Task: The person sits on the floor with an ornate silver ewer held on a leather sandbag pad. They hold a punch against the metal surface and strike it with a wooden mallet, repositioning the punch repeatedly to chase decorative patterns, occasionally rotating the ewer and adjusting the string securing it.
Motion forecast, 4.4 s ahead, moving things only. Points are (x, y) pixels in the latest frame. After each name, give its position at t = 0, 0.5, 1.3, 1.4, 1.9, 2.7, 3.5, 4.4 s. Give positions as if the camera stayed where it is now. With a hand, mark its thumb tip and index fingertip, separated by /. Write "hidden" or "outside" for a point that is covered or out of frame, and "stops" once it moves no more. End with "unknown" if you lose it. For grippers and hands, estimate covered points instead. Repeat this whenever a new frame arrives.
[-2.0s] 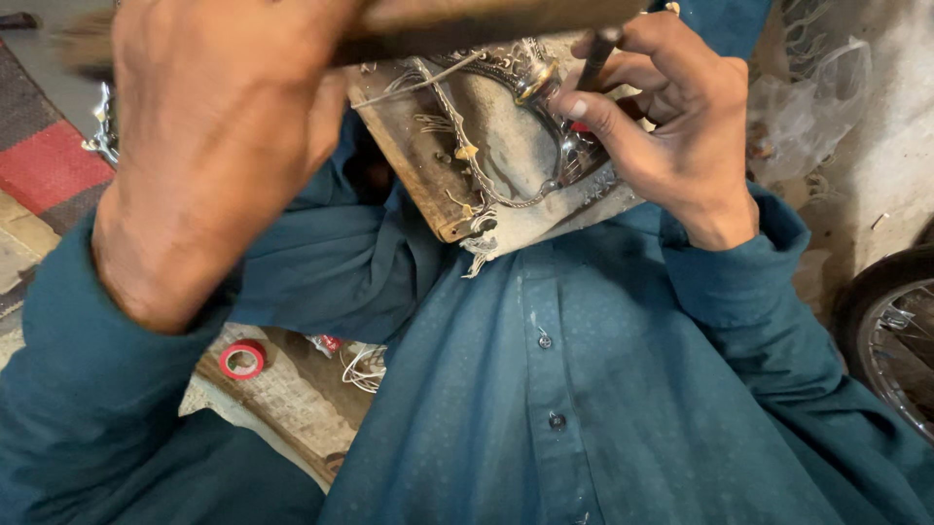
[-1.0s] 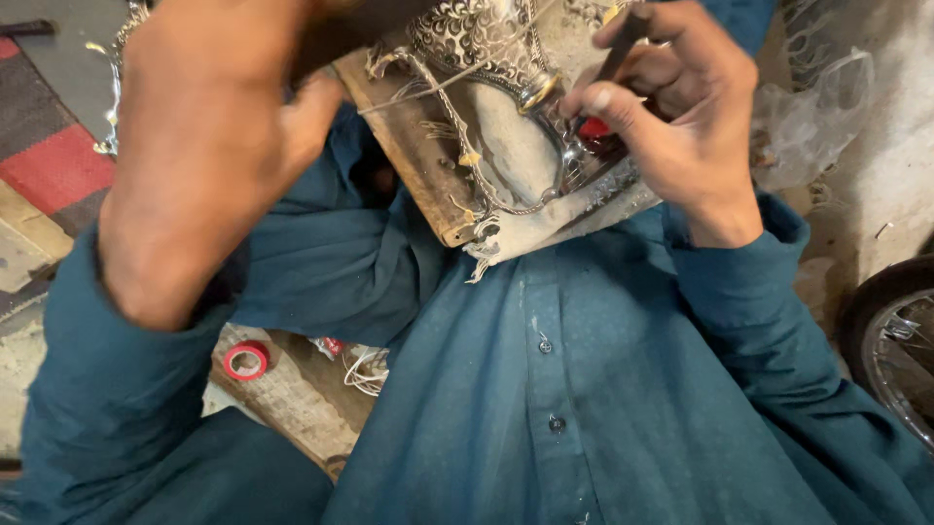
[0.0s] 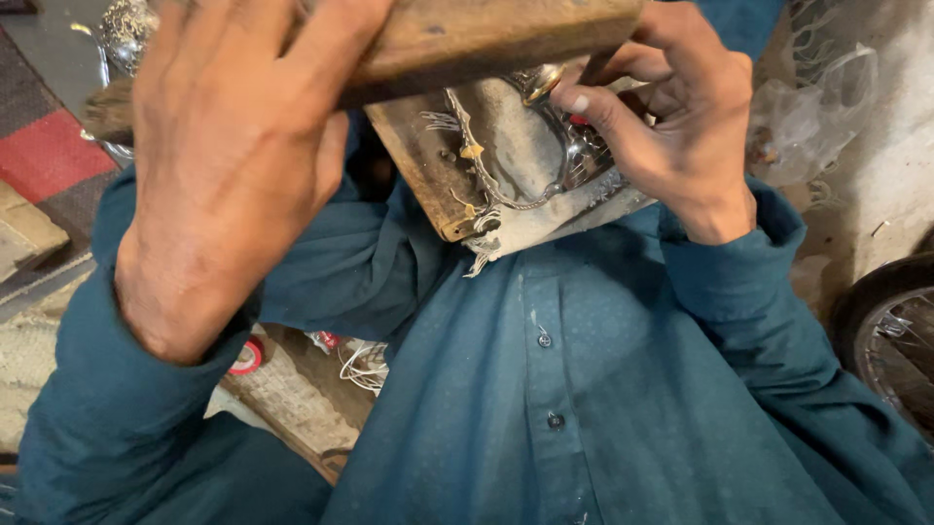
wooden mallet bar: (423, 51) (377, 27) (406, 19) (342, 4) (336, 9) (407, 3) (353, 24) outside
metal punch: (595, 67) (597, 53) (592, 58) (592, 55) (611, 43) (594, 55) (616, 36) (607, 30)
left hand: (326, 112)/(339, 6) (317, 91)/outside (313, 79)/outside (311, 71)/outside (305, 72)/outside (340, 54)/outside (331, 117)/outside (311, 62)/outside
right hand: (583, 88)/(612, 25) (575, 87)/(606, 21) (567, 95)/(590, 30) (566, 90)/(588, 36) (582, 85)/(614, 20) (574, 85)/(596, 32) (582, 70)/(613, 16) (572, 64)/(612, 2)

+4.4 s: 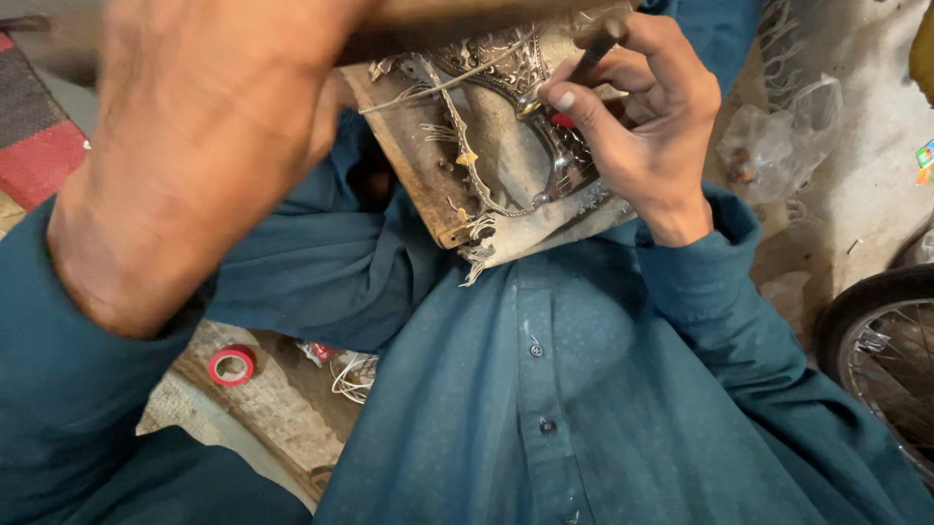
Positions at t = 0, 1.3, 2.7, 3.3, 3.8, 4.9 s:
wooden mallet bar: (416, 22) (402, 19) (178, 57) (344, 80) (323, 58) (376, 33)
metal punch: (593, 55) (582, 68) (609, 39) (544, 48) (541, 44) (533, 52)
left hand: (321, 78)/(338, 14) (314, 69)/(309, 20) (378, 149)/(318, 47) (363, 164)/(323, 89) (339, 131)/outside (315, 114)/outside
right hand: (560, 85)/(596, 30) (560, 93)/(587, 32) (595, 65)/(616, 14) (550, 91)/(554, 22) (544, 92)/(544, 23) (540, 98)/(538, 22)

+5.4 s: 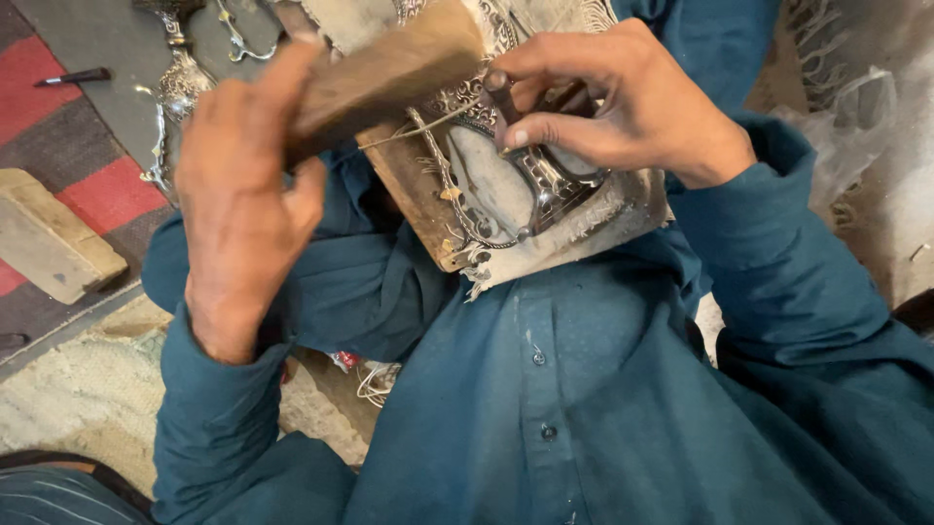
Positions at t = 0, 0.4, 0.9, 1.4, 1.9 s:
wooden mallet bar: (372, 85) (286, 99) (267, 85) (389, 72) (251, 45)
metal punch: (504, 102) (518, 88) (517, 91) (509, 93) (504, 94)
left hand: (305, 157)/(318, 63) (307, 169)/(264, 75) (320, 155)/(260, 42) (315, 143)/(305, 25) (299, 120)/outside
right hand: (518, 136)/(502, 79) (529, 131)/(515, 64) (529, 130)/(525, 66) (527, 126)/(509, 65) (523, 133)/(502, 61)

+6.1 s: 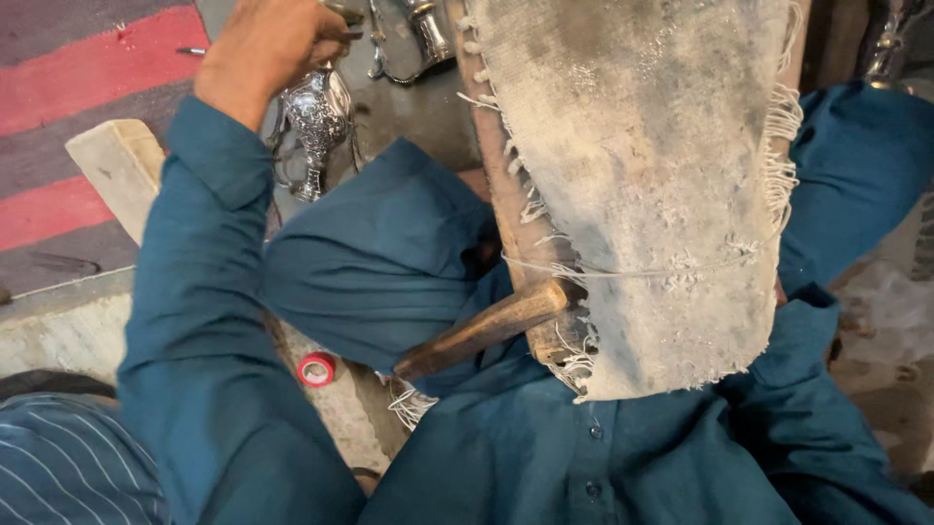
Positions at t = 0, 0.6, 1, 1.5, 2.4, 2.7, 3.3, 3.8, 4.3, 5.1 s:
ornate silver ewer: (416, 22) (416, 22) (416, 22) outside (633, 291) (730, 259) (687, 217) (687, 202) (672, 197) (662, 197)
securing string: (613, 274) (613, 274) (613, 274) (613, 274) (643, 425) (711, 456) (732, 365) (685, 220) (666, 216) (655, 222)
cloth-covered wooden work board: (635, 182) (629, 190) (621, 188) (632, 206) (671, 257) stops
left hand: (338, 40)/(345, 20) outside unknown
right hand: (762, 151)/(767, 157) (738, 142)/(743, 148) (709, 140)/(717, 145) (716, 146)/(724, 151) (731, 465)/(727, 442) (746, 454)/(746, 439) (883, 242)/(913, 234) (712, 84)/(730, 53) (706, 69)/(694, 25) (879, 131)/(870, 128)

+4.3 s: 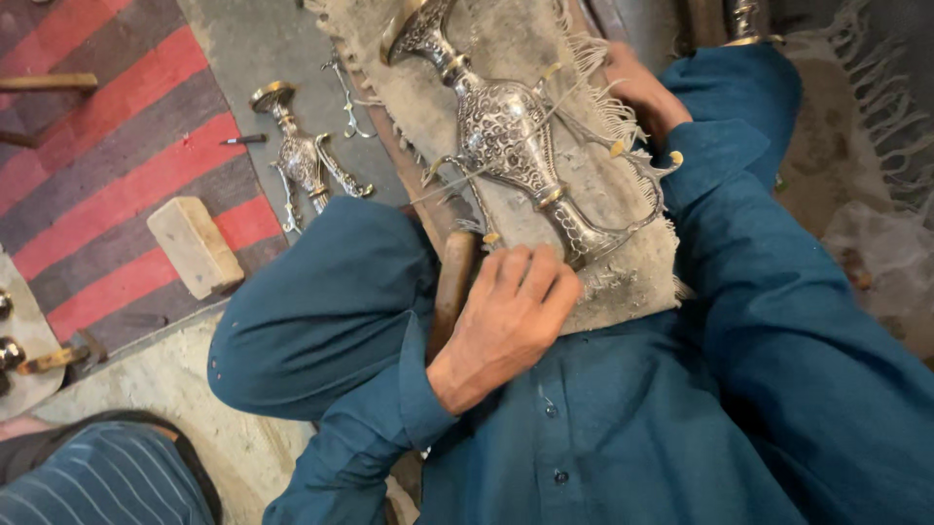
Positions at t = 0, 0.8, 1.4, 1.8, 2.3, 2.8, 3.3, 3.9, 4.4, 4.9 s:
wooden mallet bar: (452, 284) (452, 284) (452, 284) (447, 297) (439, 314) (432, 331) (301, 321) (348, 338) (393, 189) (490, 116)
metal punch: hidden hidden (670, 140) (621, 107) (612, 129) (644, 168) (595, 193) (626, 182) (601, 176) (602, 176)
ornate silver ewer: (505, 131) (506, 137) (505, 140) (504, 131) (515, 156) stops
securing string: (511, 150) (502, 156) (502, 156) (518, 151) (521, 194) (509, 195) stops
left hand: (561, 294)/(561, 277) (575, 284)/(571, 261) (458, 253)/(436, 219) (473, 219)/(464, 223) (458, 234)/(448, 198) (445, 314)/(437, 283) (338, 303)/(285, 288) (445, 305)/(412, 286) (404, 246)/(390, 182) (420, 171)/(470, 78)
right hand: (538, 49)/(524, 24) (684, 56)/(683, 58) (661, 156)/(656, 141) (627, 125)/(625, 119) (621, 144)/(625, 138) (638, 187)/(644, 158) (593, 206)/(587, 178) (609, 205)/(617, 172) (590, 198)/(600, 159) (587, 200)/(605, 159)

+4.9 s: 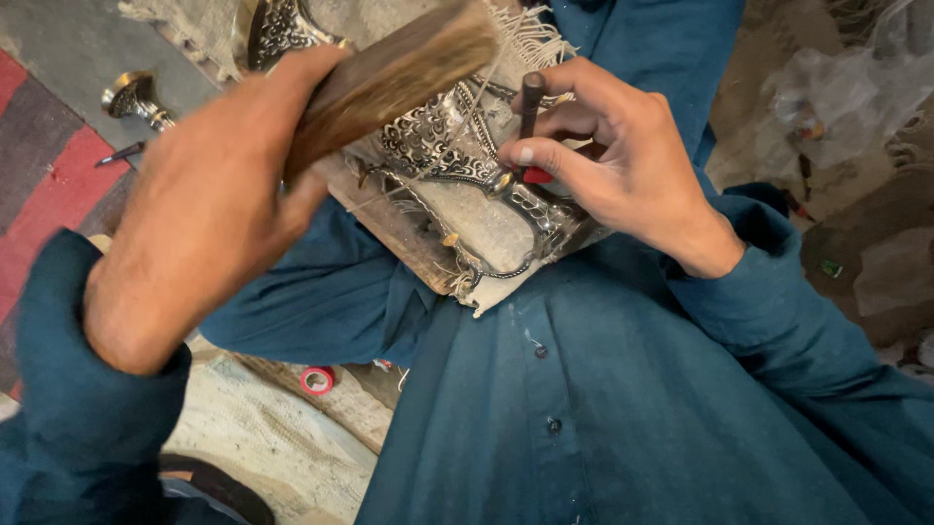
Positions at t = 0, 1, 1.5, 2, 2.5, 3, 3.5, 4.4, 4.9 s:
wooden mallet bar: (372, 90) (353, 87) (374, 90) (391, 85) (411, 81) (391, 82) (355, 72) (338, 87) (398, 114)
metal punch: (528, 114) (525, 115) (543, 121) (543, 118) (542, 116) (540, 117) (536, 124) (535, 133) (533, 137)
left hand: (318, 172)/(331, 45) (300, 132)/(340, 19) (323, 196)/(320, 69) (320, 163)/(337, 47) (322, 144)/(355, 40) (327, 139)/(352, 30) (328, 141)/(341, 30) (327, 152)/(335, 39) (331, 162)/(351, 66)
right hand: (518, 146)/(527, 92) (521, 146)/(522, 95) (529, 157)/(536, 107) (531, 155)/(550, 100) (529, 155)/(542, 100) (529, 154)/(539, 105) (529, 158)/(533, 106) (533, 161)/(531, 111) (532, 167)/(529, 119)

